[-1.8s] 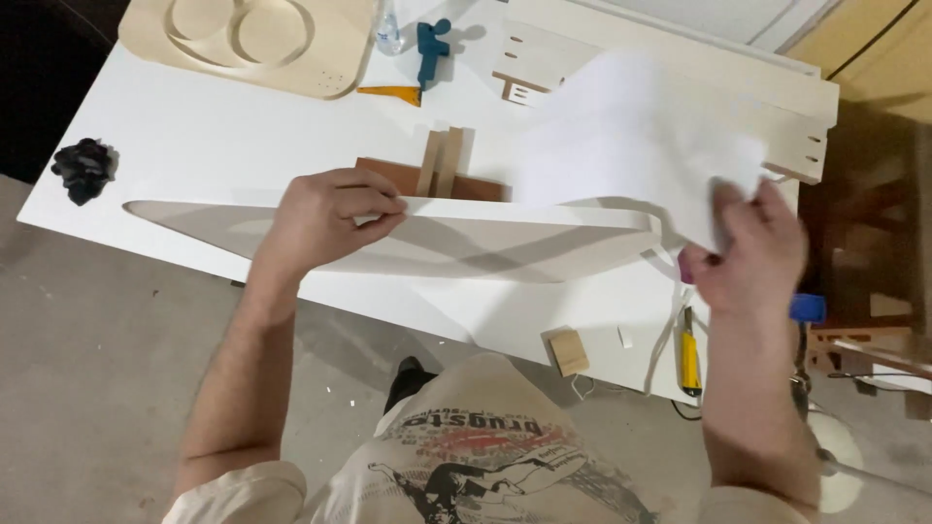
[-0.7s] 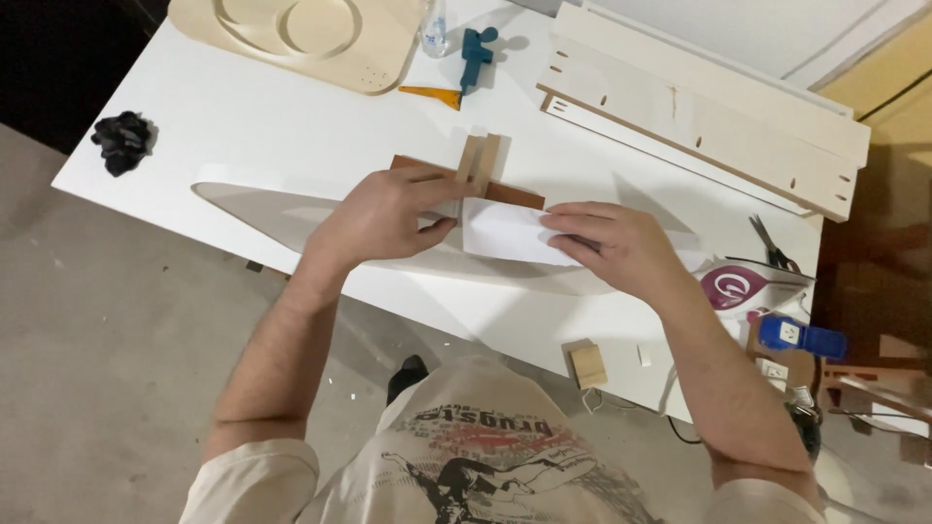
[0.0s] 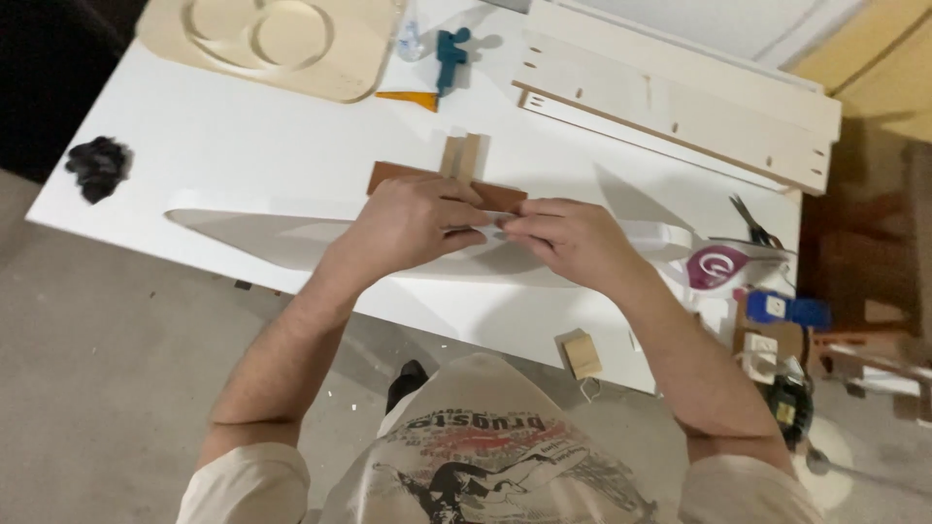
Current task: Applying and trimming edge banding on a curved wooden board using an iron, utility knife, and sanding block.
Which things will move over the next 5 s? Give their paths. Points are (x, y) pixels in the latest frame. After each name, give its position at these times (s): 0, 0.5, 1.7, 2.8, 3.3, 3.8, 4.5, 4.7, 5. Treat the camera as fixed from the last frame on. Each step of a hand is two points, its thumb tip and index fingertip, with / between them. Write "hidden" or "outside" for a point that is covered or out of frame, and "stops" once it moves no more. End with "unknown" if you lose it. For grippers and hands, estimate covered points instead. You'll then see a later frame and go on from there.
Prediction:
white curved wooden board: (451, 262) (472, 260) (431, 276) (401, 265) (396, 265) (397, 261) (397, 264) (405, 259) (408, 260)
white paper sheet: (498, 221) (578, 238) (530, 240) (452, 225) (440, 230) (440, 224) (426, 222) (439, 226) (477, 228)
purple and white iron: (728, 266) (739, 278) (641, 246) (555, 229) (528, 221) (531, 220) (509, 222) (530, 226) (612, 230)
left hand: (477, 234)/(481, 222) (478, 232)/(479, 230) (485, 244)/(493, 243) (412, 231)/(418, 228) (411, 228)/(412, 221) (408, 227)/(412, 221) stops
right hand: (513, 236)/(505, 230) (723, 319)/(751, 318) (614, 225)/(669, 219) (521, 211)/(583, 199) (491, 201)/(554, 190) (497, 201)/(559, 188) (472, 200)/(537, 187) (497, 201)/(558, 190) (582, 213)/(645, 201)

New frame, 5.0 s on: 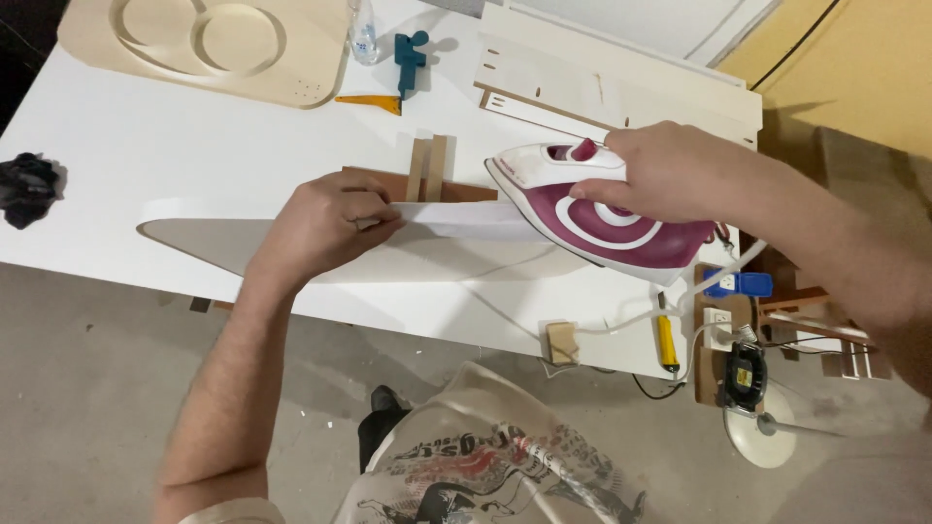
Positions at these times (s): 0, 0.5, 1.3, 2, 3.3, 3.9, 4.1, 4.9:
white curved wooden board: (400, 256) (395, 267) (394, 264) (410, 260) hidden (417, 238) (400, 239) (394, 248)
white paper sheet: (466, 220) (423, 229) (428, 231) (512, 226) hidden (418, 156) (396, 153) (370, 140)
purple and white iron: (600, 210) (538, 211) (519, 211) (816, 217) (642, 259) stops
wooden sanding block: (561, 342) (561, 342) (561, 342) (561, 342) (578, 335) (680, 198) (598, 183) (394, 187)
left hand: (391, 225)/(396, 217) (379, 221)/(375, 194) (394, 228)/(394, 219) (397, 232)/(408, 214) unknown
right hand: (573, 195)/(625, 181) (500, 193)/(554, 182) (481, 193)/(538, 175) (823, 235)/(832, 232) (564, 332)/(582, 329) (643, 247)/(644, 193) (591, 233)/(591, 191) (454, 237)/(457, 192)

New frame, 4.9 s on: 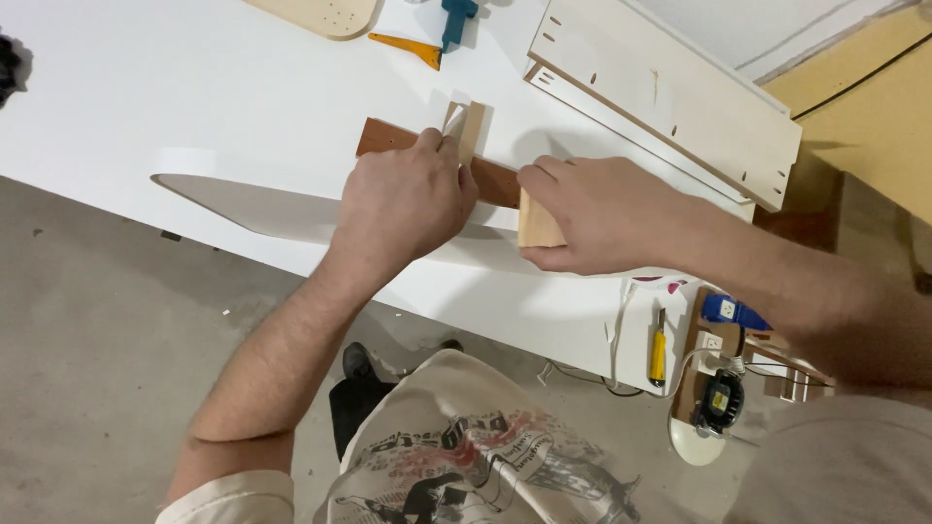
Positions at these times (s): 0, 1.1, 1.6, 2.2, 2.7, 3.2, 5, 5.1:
white curved wooden board: (451, 245) (450, 250) (454, 247) (454, 247) (457, 244) (464, 242) (437, 226) (443, 226)
white paper sheet: (449, 115) (456, 126) (461, 128) (465, 127) (466, 143) (476, 163) (484, 180) (485, 179)
wooden sanding block: (537, 220) (547, 230) (550, 224) (539, 221) (618, 237) (625, 253) (575, 326) (575, 326)
left hand: (452, 172)/(439, 157) (455, 170)/(440, 176) (455, 164)/(440, 174) (458, 164)/(440, 176) (454, 170)/(436, 169) (450, 181)/(439, 163) (469, 163)/(435, 166) unknown
right hand: (528, 250)/(534, 196) (534, 250)/(540, 196) (529, 248)/(537, 193) (523, 248)/(532, 193) (594, 263)/(603, 210) (594, 275)/(603, 219) (504, 215)/(500, 202) (515, 227)/(520, 206)

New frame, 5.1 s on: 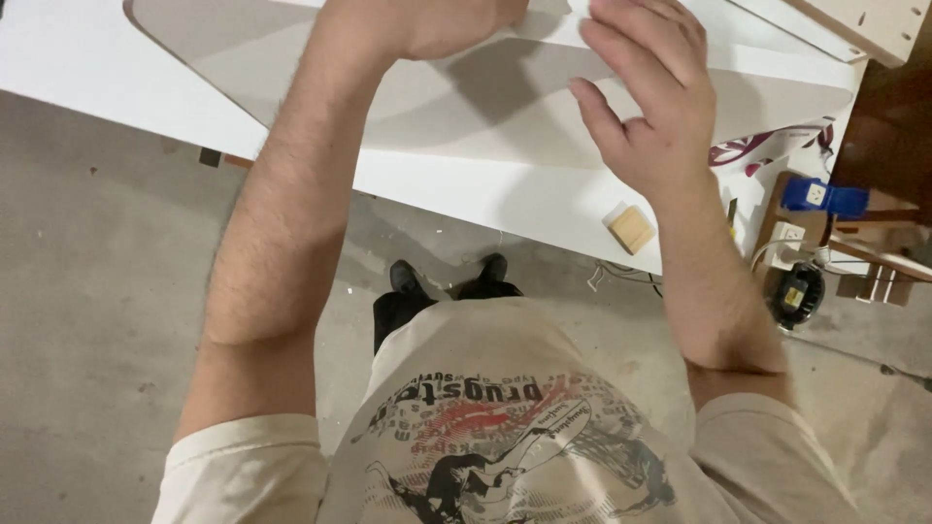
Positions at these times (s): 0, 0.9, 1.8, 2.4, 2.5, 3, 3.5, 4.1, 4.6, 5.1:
white curved wooden board: (485, 92) (546, 91) (519, 51) (558, 49) (561, 49) (558, 56) stops
white paper sheet: (535, 23) (551, 9) (579, 15) outside stops
yellow utility knife: (731, 215) (726, 228) outside (620, 12) outside outside outside outside outside outside
right hand: (577, 79)/(583, 47) (709, 252)/(720, 249) (577, 98)/(617, 52) (521, 158)/(538, 179) (522, 144)/(540, 163) (529, 94)/(554, 94) (541, 85)/(539, 112) stops

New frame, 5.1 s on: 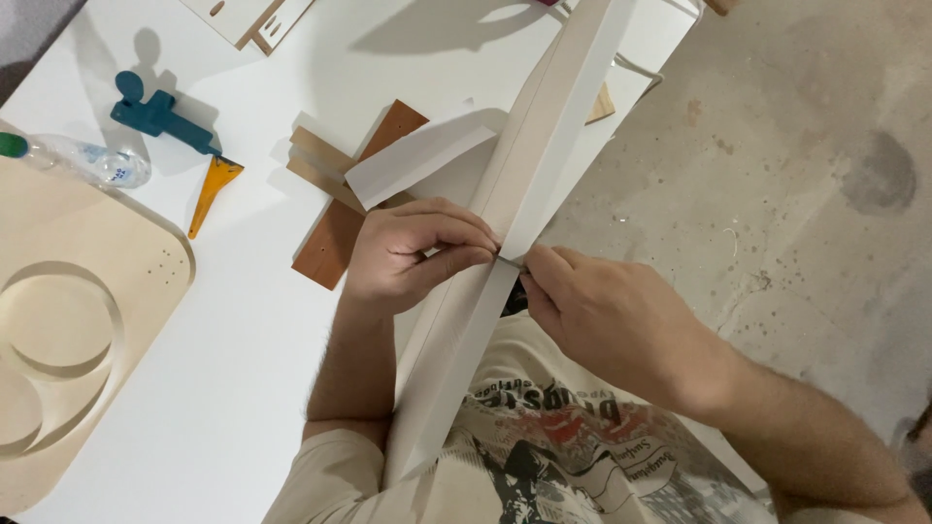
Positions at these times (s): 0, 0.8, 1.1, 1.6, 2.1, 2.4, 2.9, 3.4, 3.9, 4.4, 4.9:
yellow utility knife: (518, 265) (518, 266) (518, 266) (517, 266) (519, 264) (520, 265) (518, 265) (520, 265) (522, 262) (534, 268) (579, 283)
left hand: (488, 252)/(489, 249) (488, 254)/(490, 253) (489, 252)/(491, 251) (489, 252)/(492, 253) (490, 253)/(491, 252) (491, 255)/(492, 254) (491, 252)/(492, 248) (492, 254)/(494, 251) (492, 250)/(494, 249) (481, 250)/(489, 235) (513, 296)/(496, 283)
right hand: (526, 283)/(547, 293) (527, 282)/(546, 291) (526, 280)/(551, 293) (524, 279)/(548, 292) (533, 283)/(556, 298) (540, 289)/(562, 301) (531, 285)/(562, 299) (542, 285)/(564, 302) (534, 285)/(560, 300) (544, 283)/(560, 300) (551, 290)/(550, 249)

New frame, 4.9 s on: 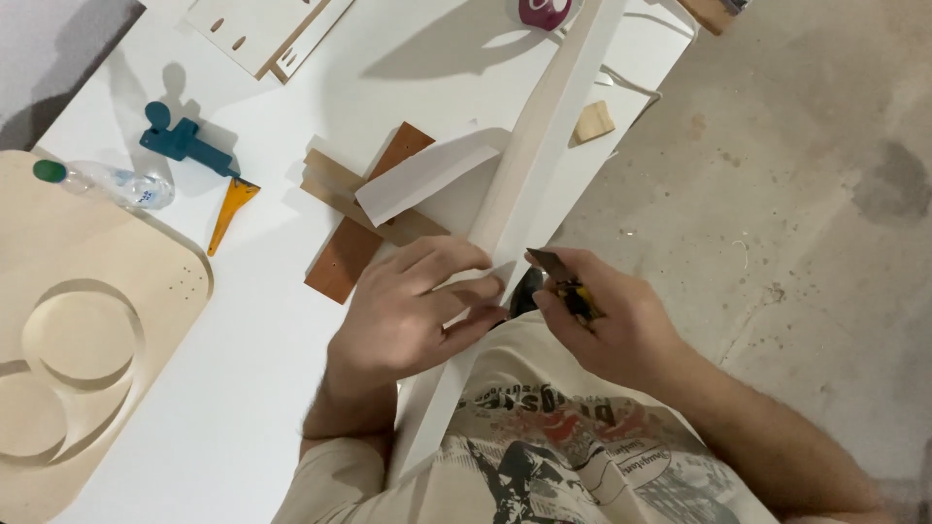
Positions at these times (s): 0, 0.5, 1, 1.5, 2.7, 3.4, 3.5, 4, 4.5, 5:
yellow utility knife: (571, 293) (520, 275) (513, 271) stops
left hand: (507, 305)/(490, 292) (491, 262)/(497, 246) (483, 259)/(488, 254) (483, 255)/(488, 255) (481, 248)/(487, 249) (485, 249)/(490, 247) (484, 249)/(490, 247) (485, 252)/(491, 252) stops
right hand: (544, 299)/(543, 261) (527, 285)/(551, 301) (523, 288)/(545, 297) (525, 286)/(546, 298) (524, 278)/(544, 291) (522, 280)/(545, 293) (523, 280)/(546, 292) (529, 280)/(548, 289) (538, 286)/(546, 286) (540, 286)/(542, 277)

